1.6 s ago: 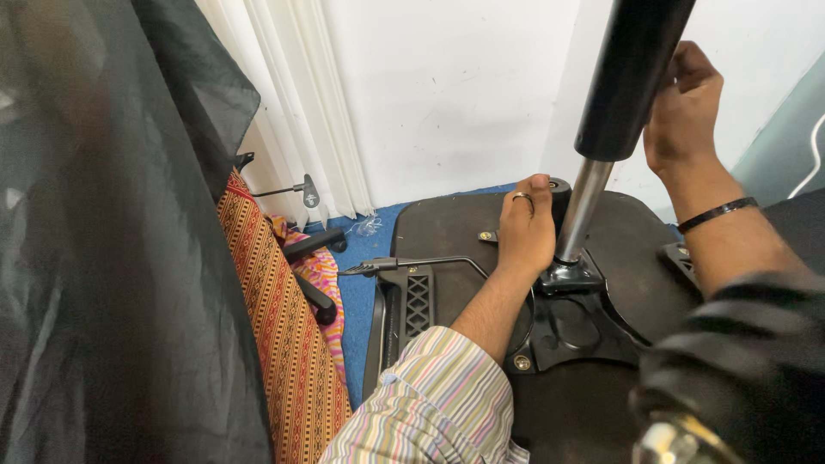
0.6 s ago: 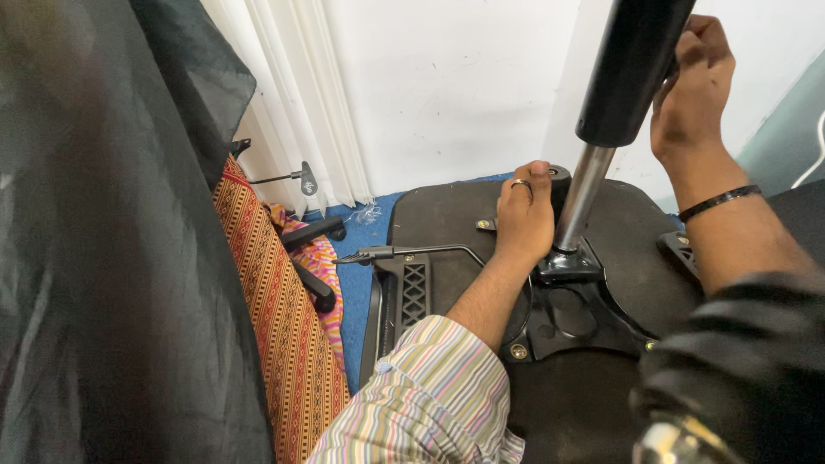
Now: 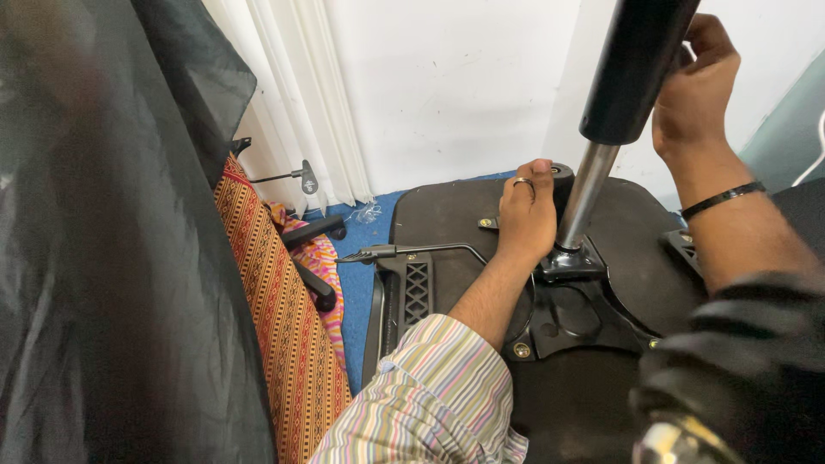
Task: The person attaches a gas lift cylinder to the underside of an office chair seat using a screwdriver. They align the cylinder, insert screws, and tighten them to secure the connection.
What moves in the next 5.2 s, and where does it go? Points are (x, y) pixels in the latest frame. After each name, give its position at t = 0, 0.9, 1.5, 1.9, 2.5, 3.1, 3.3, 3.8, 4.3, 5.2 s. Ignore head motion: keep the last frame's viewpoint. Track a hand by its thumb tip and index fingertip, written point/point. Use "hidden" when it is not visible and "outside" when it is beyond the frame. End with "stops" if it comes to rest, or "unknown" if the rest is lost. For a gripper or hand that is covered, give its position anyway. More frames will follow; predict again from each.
right hand: (669, 32)/(662, 42) (643, 47)/(658, 39) (663, 36)/(662, 34) (681, 30)/(668, 46) (671, 28)/(670, 30) (671, 34)/(668, 37) (683, 31)/(673, 40) (671, 30)/(672, 27) (663, 34)/(666, 29) (665, 30)/(661, 33)

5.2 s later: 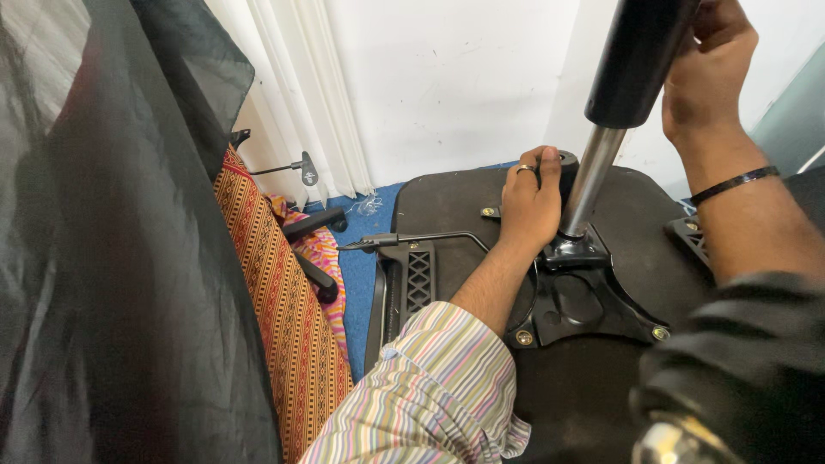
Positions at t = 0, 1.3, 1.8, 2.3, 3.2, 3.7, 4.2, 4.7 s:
black-handled screwdriver: hidden hidden hidden hidden (524, 84) (527, 86) (584, 98) (612, 101)
left hand: (551, 153)/(548, 152) (553, 150)/(551, 152) (557, 149)/(553, 152) (592, 116)/(590, 80) (521, 114)/(520, 118) (525, 118)/(524, 121) (583, 124)/(586, 131) (616, 122)/(613, 131)
right hand: (673, 12)/(669, 14) (685, 10)/(678, 16) (657, 23)/(663, 13) outside (595, 205)/(588, 196) (601, 165)/(597, 154) (688, 172)/(681, 172) (810, 246)/(805, 249)

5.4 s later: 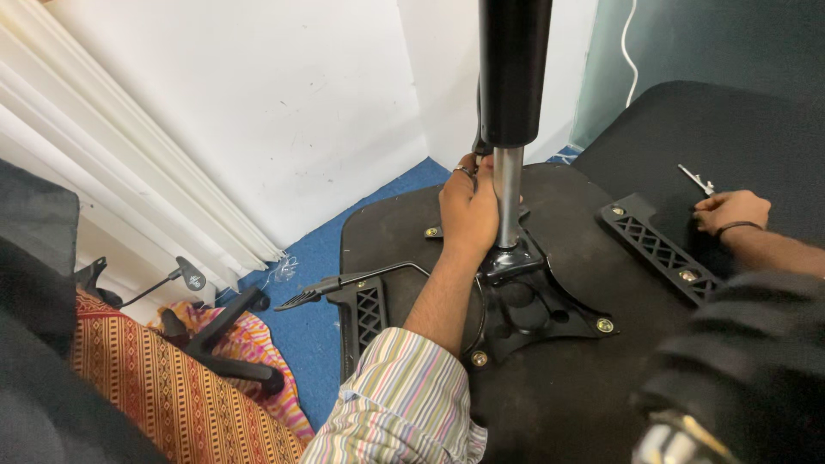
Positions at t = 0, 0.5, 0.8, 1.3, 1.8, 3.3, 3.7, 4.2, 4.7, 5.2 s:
black-handled screwdriver: (481, 139) (432, 122) (378, 143) (507, 177) (593, 160) (395, 156) (400, 159) (407, 156) (406, 160) (395, 170)
left hand: (486, 157)/(496, 162) (421, 148)/(445, 151) (378, 162)/(425, 185) (496, 217)/(514, 226) (570, 280)/(583, 264) (414, 223)/(412, 222) stops
right hand: (697, 215)/(699, 211) (678, 114)/(678, 111) (567, 163)/(550, 160) (506, 167)/(495, 154) (572, 131)/(618, 34) (388, 149)/(359, 89) (378, 125)/(366, 102) (384, 121)/(379, 107) (382, 124)/(389, 121) (366, 138)/(353, 139)

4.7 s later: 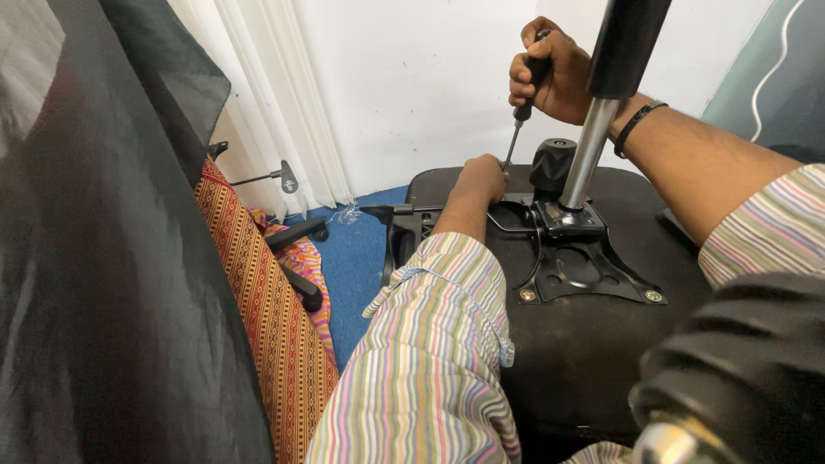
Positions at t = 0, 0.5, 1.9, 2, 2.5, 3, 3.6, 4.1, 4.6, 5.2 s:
left hand: (506, 178)/(501, 175) (504, 177)/(496, 177) (508, 155)/(507, 154) stops
right hand: (528, 53)/(534, 53) (519, 54)/(500, 60) (529, 33)/(517, 32) (524, 36)/(516, 34) (531, 40)/(519, 35) (526, 43)/(514, 33) (529, 49)/(520, 36) (529, 52)/(520, 30) (522, 50)/(512, 39) (527, 51)/(518, 36)

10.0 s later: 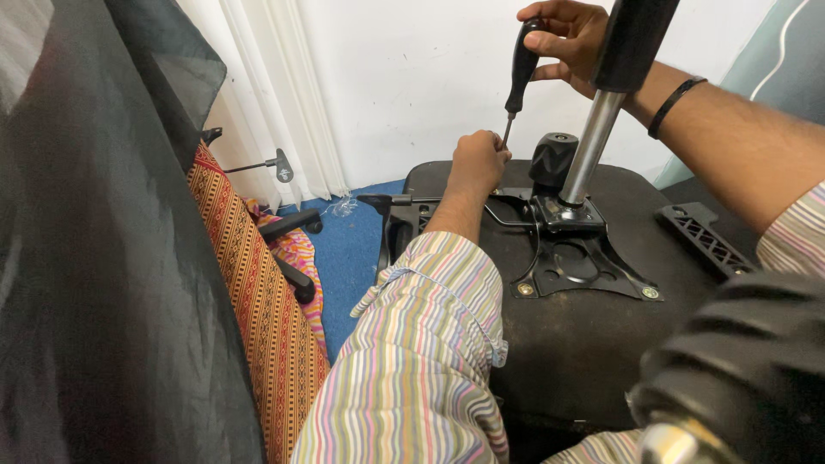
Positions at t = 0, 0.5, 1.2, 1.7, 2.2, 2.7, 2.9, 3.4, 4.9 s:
left hand: (508, 154)/(502, 154) (506, 154)/(502, 155) (505, 158)/(501, 156) (502, 161)/(503, 159) (500, 160)/(501, 161) (501, 160)/(502, 161) (501, 166)/(500, 161) (496, 173)/(492, 167) (499, 170)/(492, 168)

